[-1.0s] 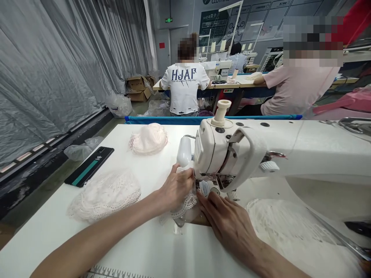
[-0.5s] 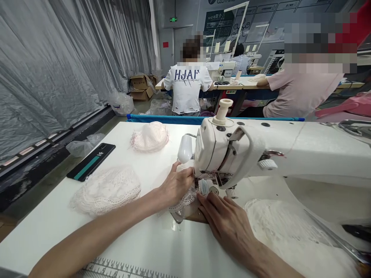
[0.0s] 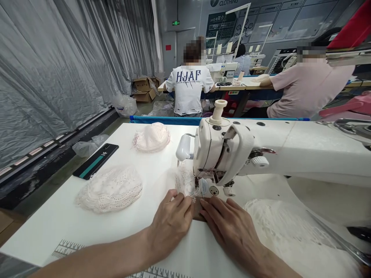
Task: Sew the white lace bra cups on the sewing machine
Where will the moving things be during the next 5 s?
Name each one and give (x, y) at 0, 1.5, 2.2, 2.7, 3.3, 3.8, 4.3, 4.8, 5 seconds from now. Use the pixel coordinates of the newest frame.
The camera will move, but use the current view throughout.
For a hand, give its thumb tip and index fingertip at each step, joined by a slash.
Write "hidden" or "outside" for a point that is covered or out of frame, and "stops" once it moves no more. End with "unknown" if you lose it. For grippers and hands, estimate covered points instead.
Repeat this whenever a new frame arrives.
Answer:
white lace bra cup: (182, 181) (182, 251) outside outside outside outside outside outside outside
left hand: (189, 207)/(193, 210) (186, 225)/(191, 220) unknown
right hand: (208, 207)/(202, 205) (195, 226)/(195, 210) outside outside unknown

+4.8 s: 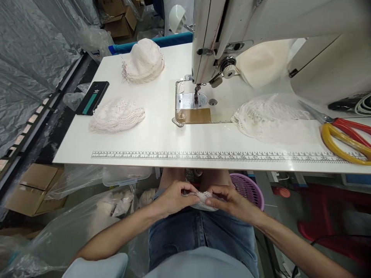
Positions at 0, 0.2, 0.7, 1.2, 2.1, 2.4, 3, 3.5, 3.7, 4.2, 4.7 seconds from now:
right hand: (206, 200)/(208, 204) (206, 198)/(209, 204) (207, 197)/(210, 204) (205, 201)/(209, 206) (213, 210)/(215, 212) (211, 205)/(208, 200) (210, 196)/(214, 201) (210, 197)/(210, 200) (209, 195)/(209, 198) (208, 194)/(209, 199) (207, 202)/(207, 204)

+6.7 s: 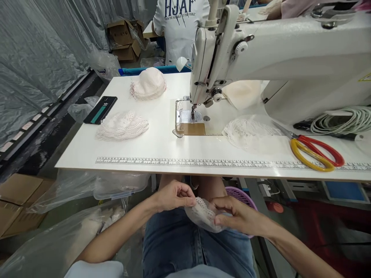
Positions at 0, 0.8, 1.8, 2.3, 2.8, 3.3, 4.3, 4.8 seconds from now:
white lace bra cup: (204, 214) (181, 175) (188, 130) (187, 120) (185, 110) (184, 108) (176, 108) (168, 149)
left hand: (201, 204)/(196, 205) (192, 157)/(186, 159) (190, 118)/(190, 118) (184, 117)/(192, 117) (185, 121)/(193, 124) (186, 124)/(187, 130) (174, 125)/(175, 117) (171, 181)/(171, 158)
right hand: (212, 222)/(212, 224) (193, 159)/(202, 169) (206, 125)/(195, 127) (202, 124)/(195, 122) (204, 124)/(195, 125) (201, 125)/(196, 126) (199, 128)/(192, 126) (176, 187)/(171, 162)

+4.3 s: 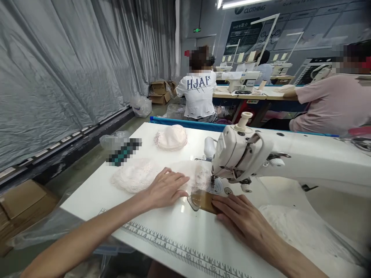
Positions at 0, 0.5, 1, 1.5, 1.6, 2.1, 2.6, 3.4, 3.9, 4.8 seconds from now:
white lace bra cup: (194, 175) (177, 228) outside outside outside outside outside (191, 193) (187, 187) (185, 185)
left hand: (190, 196)/(191, 185) outside/(179, 247) outside outside outside outside (192, 247)/(182, 250) (202, 171)/(200, 172) (209, 199)/(211, 196) (208, 197)/(210, 196)
right hand: (219, 211)/(210, 203) outside/(177, 251) outside outside outside outside outside (224, 208)/(209, 205) (230, 211)/(216, 207) (228, 214)/(215, 210)

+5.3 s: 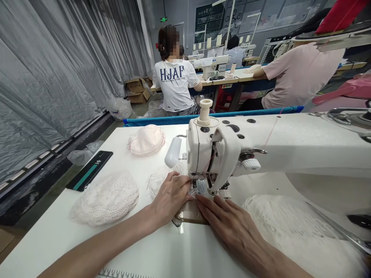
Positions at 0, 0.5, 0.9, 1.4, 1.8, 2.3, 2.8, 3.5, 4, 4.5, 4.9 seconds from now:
white lace bra cup: (165, 181) (166, 178) (166, 179) (166, 177) (167, 173) (159, 185) (166, 211) outside outside outside outside
sheer white mesh lining piece: (287, 227) (287, 227) (287, 227) (287, 227) (287, 227) (287, 227) (300, 230) outside outside outside outside
left hand: (195, 191)/(188, 197) (189, 193)/(194, 196) (192, 196)/(197, 200) (191, 193)/(195, 197) (188, 188)/(194, 188) (180, 193)/(188, 181) unknown
right hand: (215, 211)/(199, 206) (215, 212)/(198, 207) (210, 215)/(198, 211) (205, 215)/(197, 205) (204, 213)/(198, 203) (199, 244)/(204, 244) (287, 236)/(280, 234) outside/(216, 270) outside/(214, 234) (212, 261)/(221, 275) outside

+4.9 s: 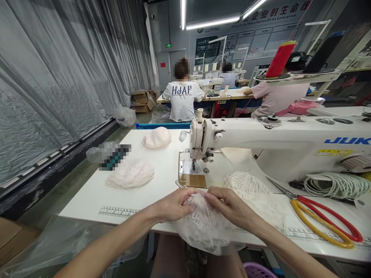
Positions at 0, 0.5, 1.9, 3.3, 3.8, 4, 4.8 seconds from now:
white lace bra cup: (202, 224) (202, 226) (198, 192) (199, 172) stops
sheer white mesh lining piece: (206, 224) (206, 228) (200, 194) (200, 174) stops
left hand: (203, 213)/(211, 196) (204, 212)/(204, 203) (195, 182)/(196, 186) (197, 180)/(193, 184) (191, 181)/(189, 186) (193, 188)/(189, 188) (192, 185)/(194, 190)
right hand: (204, 192)/(215, 209) (205, 198)/(219, 218) (201, 183)/(202, 184) (204, 184)/(200, 186) (200, 184)/(198, 187) (204, 182)/(198, 185) (206, 187)/(201, 193)

